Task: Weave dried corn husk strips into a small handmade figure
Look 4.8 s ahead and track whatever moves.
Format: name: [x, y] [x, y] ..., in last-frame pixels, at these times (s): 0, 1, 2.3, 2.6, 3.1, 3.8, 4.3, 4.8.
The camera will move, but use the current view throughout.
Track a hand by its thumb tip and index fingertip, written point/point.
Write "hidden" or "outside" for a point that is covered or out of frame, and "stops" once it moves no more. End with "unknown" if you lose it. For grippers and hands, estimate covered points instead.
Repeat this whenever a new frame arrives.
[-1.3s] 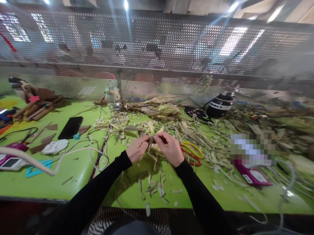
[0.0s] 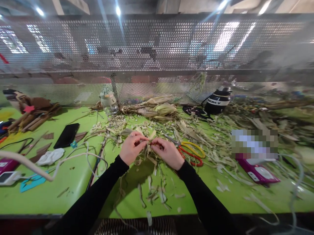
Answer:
woven corn husk strips: [150, 140] [153, 146] [152, 150] [151, 147] [150, 148] [151, 149] [150, 145] [146, 143]
left hand: [148, 141]/[149, 141] [153, 145]/[148, 146] [147, 145]/[154, 142] [148, 144]/[150, 144] [148, 143]/[149, 144] [147, 144]/[148, 144] [149, 144]/[149, 144] [141, 137]/[142, 139]
right hand: [152, 145]/[152, 146] [155, 142]/[157, 143] [150, 146]/[148, 145] [153, 144]/[154, 146] [150, 145]/[151, 144] [157, 143]/[160, 148] [151, 145]/[149, 138] [153, 146]/[153, 149]

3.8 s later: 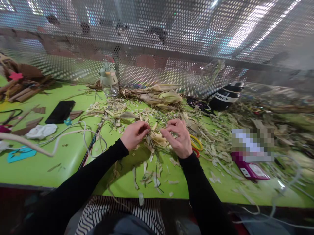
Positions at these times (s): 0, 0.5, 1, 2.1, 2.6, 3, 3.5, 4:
woven corn husk strips: [152, 135] [151, 131] [148, 129] [148, 132] [151, 134] [149, 134] [152, 136] [152, 135]
left hand: [148, 130]/[149, 130] [150, 130]/[150, 130] [143, 122]/[143, 124] [150, 123]/[145, 128] [157, 134]/[150, 134] [153, 128]/[148, 129] [154, 133]/[147, 131] [152, 131]/[153, 130]
right hand: [160, 130]/[162, 135] [152, 132]/[152, 124] [155, 132]/[155, 135] [153, 129]/[154, 134] [152, 130]/[152, 131] [150, 133]/[150, 132] [153, 129]/[153, 133] [153, 129]/[153, 133]

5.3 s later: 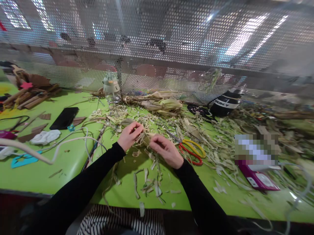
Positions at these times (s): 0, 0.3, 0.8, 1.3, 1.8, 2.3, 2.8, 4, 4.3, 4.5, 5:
woven corn husk strips: [146, 137] [149, 138] [149, 139] [153, 128] [155, 128] [160, 157] [151, 131] [146, 126] [143, 123] [141, 122] [139, 122]
red and yellow handled scissors: [189, 149] [189, 149] [189, 149] [189, 149] [189, 149] [189, 149] [189, 149] [186, 148] [187, 143] [201, 135] [179, 157]
left hand: [144, 127]/[143, 131] [149, 129]/[148, 133] [149, 129]/[144, 133] [153, 132]/[150, 136] [155, 126]/[150, 129] [165, 150]/[155, 154] [152, 127]/[148, 127] [147, 126]/[147, 125] [146, 125]/[147, 124] [144, 123]/[146, 124] [141, 120]/[144, 119]
right hand: [151, 143]/[152, 146] [155, 136]/[155, 141] [153, 136]/[155, 141] [161, 140]/[162, 143] [159, 148]/[160, 151] [149, 172]/[150, 176] [160, 159]/[157, 155] [189, 150]/[190, 146] [193, 151]/[192, 145] [195, 139]/[201, 135] [173, 165]/[173, 163]

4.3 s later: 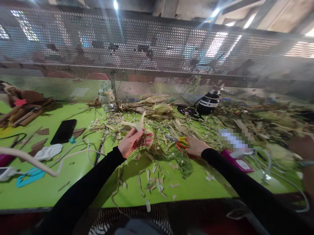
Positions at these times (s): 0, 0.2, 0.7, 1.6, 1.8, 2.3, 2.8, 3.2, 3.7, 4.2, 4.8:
woven corn husk strips: [141, 130] [139, 129] [137, 129] [137, 128] [138, 129] [138, 129] [142, 134] [143, 135] [144, 136] [141, 131] [142, 127]
red and yellow handled scissors: [181, 142] [190, 133] [173, 156] [160, 153] [161, 152] [161, 153] [161, 155] [162, 153] [162, 154] [185, 143] [186, 146]
left hand: [143, 131]/[144, 130] [142, 129]/[144, 130] [138, 127]/[141, 126] [145, 130]/[143, 130] [149, 135]/[144, 131] [150, 137]/[144, 131] [149, 146]/[148, 138] [150, 149]/[149, 140] [154, 149]/[151, 141] [147, 137]/[146, 132] [145, 134]/[147, 134]
right hand: [185, 148]/[185, 143] [186, 138]/[191, 134] [170, 163]/[170, 161] [155, 157]/[157, 159] [158, 156]/[155, 158] [158, 158]/[155, 158] [155, 160]/[159, 153] [158, 159]/[162, 148] [158, 159]/[164, 152] [186, 147]/[188, 139] [150, 133]/[149, 134]

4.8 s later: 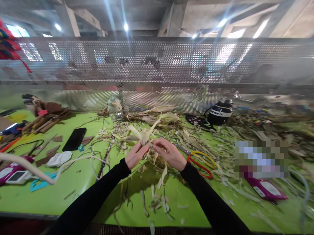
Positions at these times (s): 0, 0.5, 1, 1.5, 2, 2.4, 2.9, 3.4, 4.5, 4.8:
woven corn husk strips: [146, 138] [151, 144] [152, 148] [148, 147] [150, 142] [152, 145] [148, 144] [151, 145] [145, 147] [146, 147]
left hand: [148, 145]/[151, 145] [149, 146]/[155, 149] [150, 147]/[155, 146] [151, 150]/[155, 152] [150, 149]/[149, 149] [153, 154]/[148, 153] [149, 156]/[148, 150] [147, 148]/[148, 147] [148, 150]/[148, 151] [150, 153]/[149, 150]
right hand: [154, 145]/[153, 146] [154, 148]/[152, 147] [159, 143]/[157, 146] [155, 147]/[156, 149] [154, 147]/[152, 149] [157, 146]/[159, 145] [151, 158]/[149, 158] [151, 152]/[151, 151] [151, 153]/[151, 153] [151, 153]/[152, 154]

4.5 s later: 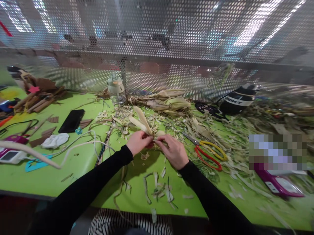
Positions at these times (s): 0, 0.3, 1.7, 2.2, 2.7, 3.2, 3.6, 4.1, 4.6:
woven corn husk strips: [151, 134] [152, 134] [155, 135] [154, 135] [154, 136] [159, 138] [163, 119] [150, 118] [152, 102]
left hand: [154, 138]/[154, 139] [156, 140]/[155, 138] [159, 142]/[155, 142] [154, 135]/[153, 136] [156, 138]/[151, 137] [157, 142]/[155, 140] [162, 123]/[158, 122] [150, 124]/[146, 122] [151, 103]/[149, 102]
right hand: [157, 141]/[157, 141] [157, 141]/[158, 141] [157, 141]/[159, 149] [162, 143]/[156, 140] [160, 145]/[156, 143] [161, 140]/[159, 137] [171, 124]/[166, 122] [183, 121]/[174, 125] [161, 139]/[156, 143]

